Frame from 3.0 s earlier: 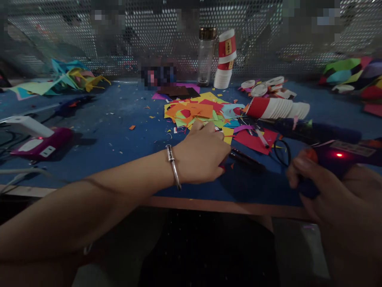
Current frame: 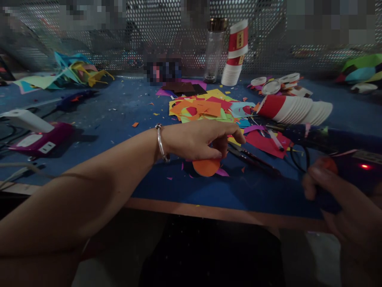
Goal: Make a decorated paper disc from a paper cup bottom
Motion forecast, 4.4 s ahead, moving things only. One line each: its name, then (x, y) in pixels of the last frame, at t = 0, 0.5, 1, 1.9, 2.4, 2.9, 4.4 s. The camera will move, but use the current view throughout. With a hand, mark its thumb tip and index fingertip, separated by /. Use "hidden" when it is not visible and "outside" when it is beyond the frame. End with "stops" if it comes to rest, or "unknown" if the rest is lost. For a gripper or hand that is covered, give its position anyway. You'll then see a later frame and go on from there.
dark blue hot glue gun: hidden hidden (339, 156) (329, 161) (328, 160) (318, 162) (267, 148)
decorated orange and white cup-bottom disc: (206, 166) (206, 166) (206, 163) (200, 156) (203, 156) (205, 157) (206, 159)
left hand: (218, 156)/(242, 149) (217, 149)/(240, 138) (196, 181)/(232, 143) (191, 174)/(217, 142) (213, 175)/(215, 127) (209, 177)/(214, 131) (196, 148)/(194, 146)

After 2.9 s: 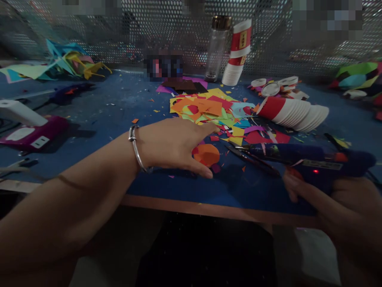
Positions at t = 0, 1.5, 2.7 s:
dark blue hot glue gun: (315, 163) (268, 148) (268, 151)
left hand: (210, 176)/(216, 130) (198, 146)/(195, 145) (198, 147)/(197, 146)
right hand: (281, 179)/(298, 204) (248, 160)/(264, 181) (249, 165)/(262, 181)

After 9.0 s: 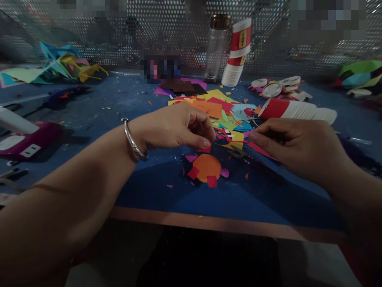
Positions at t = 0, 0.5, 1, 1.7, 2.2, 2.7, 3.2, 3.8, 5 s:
small red paper square: hidden hidden hidden hidden hidden (202, 131) (211, 126) (225, 134) (215, 167)
left hand: (210, 148)/(210, 146) (210, 153)/(206, 155) (205, 153)/(203, 154) (206, 156)/(205, 150) (201, 133)/(202, 129) (199, 132)/(200, 129) (214, 127)/(210, 122) (223, 135)/(220, 129) (213, 130)/(212, 126)
right hand: (251, 137)/(255, 147) (246, 141)/(250, 151) (247, 143)/(253, 152) (248, 143)/(253, 152) (250, 143)/(255, 151) (249, 143)/(254, 152) (248, 145)/(254, 155) (228, 141)/(229, 141) (214, 163)/(227, 168)

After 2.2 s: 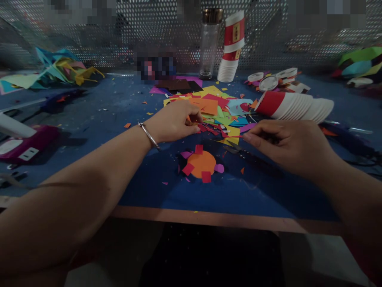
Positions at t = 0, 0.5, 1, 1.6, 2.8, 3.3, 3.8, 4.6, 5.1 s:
small red paper square: hidden (198, 128) (205, 122) (219, 129) (210, 162) (210, 163) (211, 163) (212, 161) hidden
left hand: (197, 130)/(198, 126) (195, 128)/(195, 126) (208, 123)/(204, 118) (217, 130)/(214, 125) (207, 125)/(206, 122) (206, 128)/(207, 125) (204, 128)/(204, 126) (197, 165)/(211, 135) (198, 182)/(223, 132)
right hand: (245, 136)/(250, 145) (244, 137)/(250, 146) (242, 139)/(250, 149) (222, 136)/(224, 136) (209, 158)/(222, 163) (209, 159)/(221, 164) (210, 158)/(220, 163) (220, 149)/(221, 153) (225, 148)/(225, 151)

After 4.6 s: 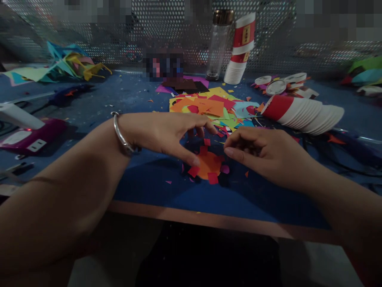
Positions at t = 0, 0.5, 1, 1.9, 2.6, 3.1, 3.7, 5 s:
decorated orange and white cup-bottom disc: (207, 166) (207, 165) (211, 165) (236, 123) (229, 120) (229, 124) (220, 139) (212, 167)
left hand: (202, 166)/(216, 137) (201, 183)/(229, 134) (205, 175)/(241, 129) (235, 145)/(238, 63) (239, 145)/(237, 66) (241, 148)/(229, 76) (222, 136)/(223, 100) (200, 114)/(201, 106)
right hand: (225, 151)/(226, 155) (230, 150)/(230, 154) (234, 147)/(235, 152) (240, 123)/(248, 125) (241, 126)/(250, 137) (239, 127)/(249, 138) (234, 145)/(243, 155) (295, 112)/(299, 116)

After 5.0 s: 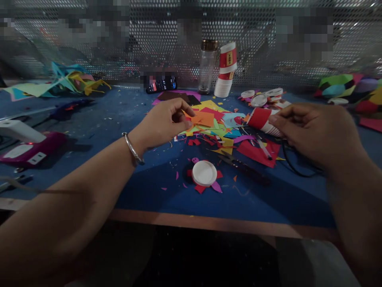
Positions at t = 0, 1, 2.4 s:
pen with translucent barrel: (264, 149) (255, 150) (258, 143)
left hand: (192, 125)/(193, 118) (217, 141)/(231, 130) (206, 180)/(215, 146)
right hand: (271, 122)/(275, 126) (247, 144)/(247, 145) (231, 146)/(234, 146)

